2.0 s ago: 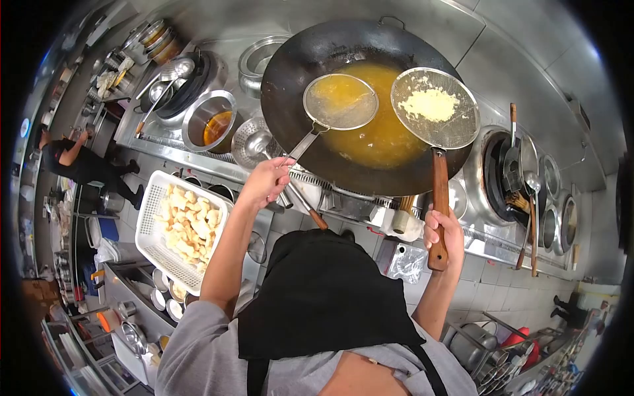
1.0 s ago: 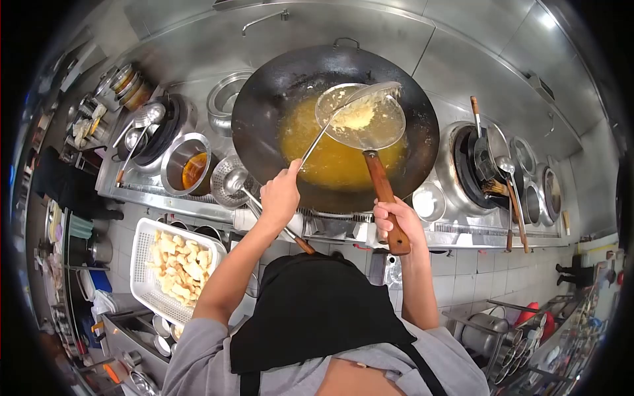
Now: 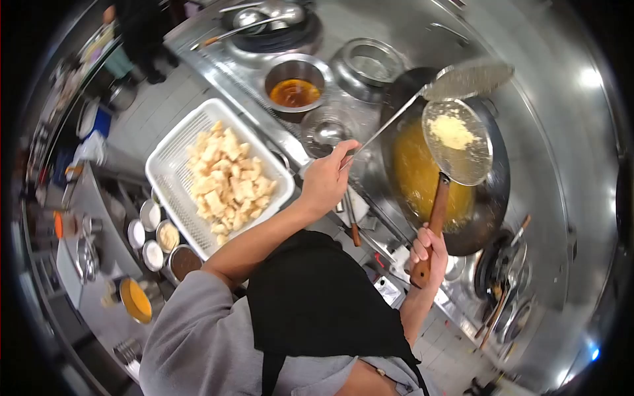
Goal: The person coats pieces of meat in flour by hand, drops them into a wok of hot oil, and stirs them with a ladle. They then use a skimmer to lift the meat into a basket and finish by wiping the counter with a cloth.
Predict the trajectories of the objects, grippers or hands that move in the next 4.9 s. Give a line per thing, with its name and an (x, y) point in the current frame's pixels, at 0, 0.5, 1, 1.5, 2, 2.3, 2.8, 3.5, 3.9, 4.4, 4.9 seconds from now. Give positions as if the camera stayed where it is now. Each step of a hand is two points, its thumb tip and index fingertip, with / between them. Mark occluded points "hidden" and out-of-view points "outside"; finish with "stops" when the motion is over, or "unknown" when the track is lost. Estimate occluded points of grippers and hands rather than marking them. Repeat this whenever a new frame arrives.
metal-handled fine mesh skimmer: (466, 80) (264, 11) (294, 73) stops
wooden-handled strainer: (457, 144) (331, 59) (296, 86) stops
round white plate: hidden hidden hidden hidden outside outside outside (304, 323) (360, 288) (293, 332) (266, 335)
handful of floured meat: hidden hidden hidden hidden hidden hidden hidden (313, 344) (450, 192) hidden hidden
left hand: (349, 162)/(356, 145) (251, 125)/(251, 111) (292, 129)/(290, 128) (326, 270)/(319, 254) (312, 393)/(302, 383) outside outside (301, 348)/(291, 333) (340, 314)/(336, 297) (289, 344)/(280, 326) (265, 345)/(256, 329)
right hand: (431, 232)/(429, 224) (346, 153)/(342, 150) (322, 157)/(324, 155) (318, 250)/(318, 250) (279, 354)/(277, 352) (271, 379)/(267, 378) outside (313, 351)/(306, 339) (455, 187)/(452, 177) (359, 311)/(356, 281) (275, 322)/(258, 314)

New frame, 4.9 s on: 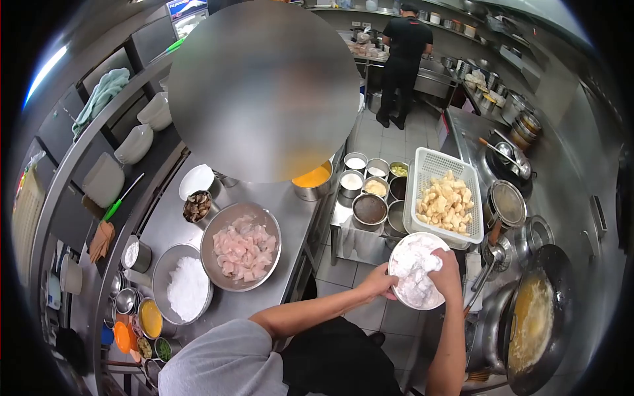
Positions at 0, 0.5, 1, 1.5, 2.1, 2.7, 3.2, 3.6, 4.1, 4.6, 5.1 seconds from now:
round white plate: (422, 270) (481, 295) (503, 305) (472, 291) (460, 281) (481, 290) (500, 277) (498, 261) (498, 257) (508, 278) (498, 278)
handful of floured meat: (431, 262) (507, 287) (550, 310) (543, 329) hidden hidden hidden hidden hidden hidden hidden
handful of floured meat: hidden hidden hidden hidden (453, 285) (483, 284) (537, 325) hidden hidden hidden hidden
handful of floured meat: hidden hidden hidden hidden hidden hidden hidden hidden (507, 259) (513, 270) (529, 347)
left hand: (399, 281)/(402, 269) (458, 301)/(459, 290) (478, 312)/(481, 305) (448, 299)/(450, 287) (436, 280)/(442, 274) (459, 287)/(463, 283) (477, 282)/(477, 272) (480, 266)/(479, 259) (483, 260)/(487, 255) (489, 277)/(492, 276) (477, 275)/(478, 271)
right hand: (430, 273)/(435, 255) (504, 287)/(507, 278) (558, 315)/(557, 309) (564, 325)/(568, 325) (451, 289)/(468, 280) (477, 288)/(487, 279) (537, 324)/(542, 315) (515, 285)/(522, 266) (503, 268)/(512, 252) (509, 270)/(516, 266) (536, 341)/(536, 343)

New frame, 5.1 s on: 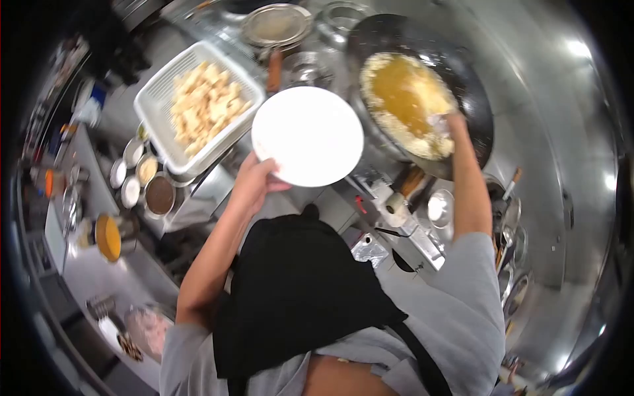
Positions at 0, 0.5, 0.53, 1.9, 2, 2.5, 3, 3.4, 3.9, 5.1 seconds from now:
round white plate: (307, 137) (287, 123) (288, 125) (334, 117) (324, 118) (289, 111) (293, 126) (319, 132) (302, 132) (376, 153)
handful of floured meat: hidden (289, 99) (291, 100) (414, 89) (422, 86) hidden hidden hidden hidden hidden
handful of floured meat: hidden hidden hidden hidden hidden (302, 116) (284, 112) (347, 87) (417, 98) hidden
left hand: (277, 162)/(279, 148) (264, 149)/(266, 133) (264, 149)/(266, 134) (310, 150)/(307, 136) (299, 150)/(297, 135) (266, 139)/(270, 124) (267, 148)/(271, 135) (291, 154)/(293, 140) (279, 162)/(277, 146) (343, 172)/(346, 171)
right hand: (441, 113)/(444, 114) (276, 116)/(291, 80) (276, 118)/(290, 82) (413, 80)/(412, 76) (423, 75)/(423, 71) (295, 140)/(300, 96) (284, 128)/(278, 99) (339, 97)/(338, 94) (428, 79)/(434, 73) (367, 188)/(367, 179)

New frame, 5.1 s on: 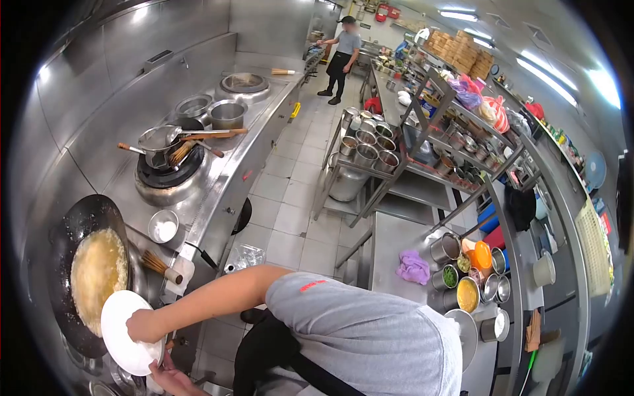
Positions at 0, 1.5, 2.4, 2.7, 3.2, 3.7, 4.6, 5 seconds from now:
round white plate: (132, 333) outside (384, 344) (397, 338) stops
handful of raw meat slices: hidden hidden hidden outside outside (443, 361) (440, 338) (435, 345)
left hand: (151, 359)/(152, 352) outside (378, 329)/(378, 333) (390, 320)/(388, 323) (523, 280)/(521, 278) (534, 279)/(529, 276) stops
right hand: (150, 338)/(146, 339) (219, 266)/(211, 263) (264, 381)/(256, 387) (415, 392)/outside outside (441, 358)/(450, 357) (435, 335)/(447, 336) (427, 347)/(440, 341)

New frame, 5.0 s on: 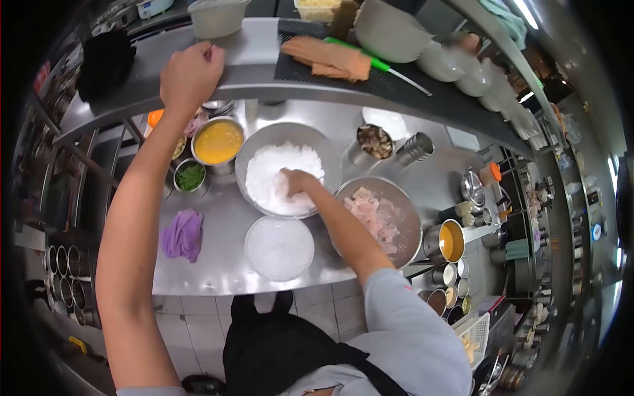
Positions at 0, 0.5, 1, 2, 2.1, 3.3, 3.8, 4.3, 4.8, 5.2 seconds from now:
handful of raw meat slices: (286, 184) (290, 187) (293, 190) (276, 177) (274, 178) (277, 173) (279, 207) (283, 244) stops

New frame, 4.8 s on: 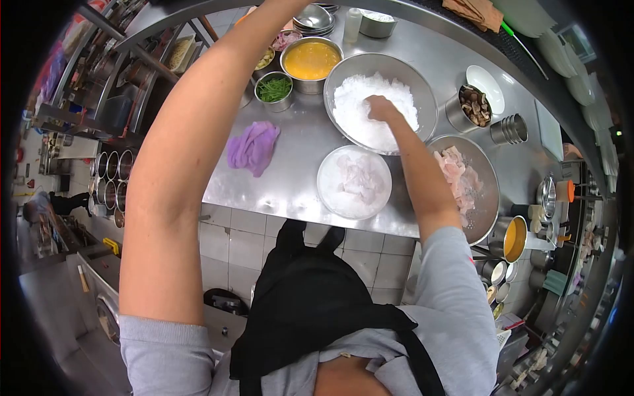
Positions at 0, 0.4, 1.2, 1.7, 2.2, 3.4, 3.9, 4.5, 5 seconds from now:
handful of raw meat slices: hidden hidden hidden (453, 179) (460, 179) hidden hidden (368, 115) (374, 112)
right hand: (366, 118)/(361, 105) (373, 106)/(370, 97) (363, 173)/(360, 160) (440, 181)/(459, 163) (452, 175)/(463, 166) unknown

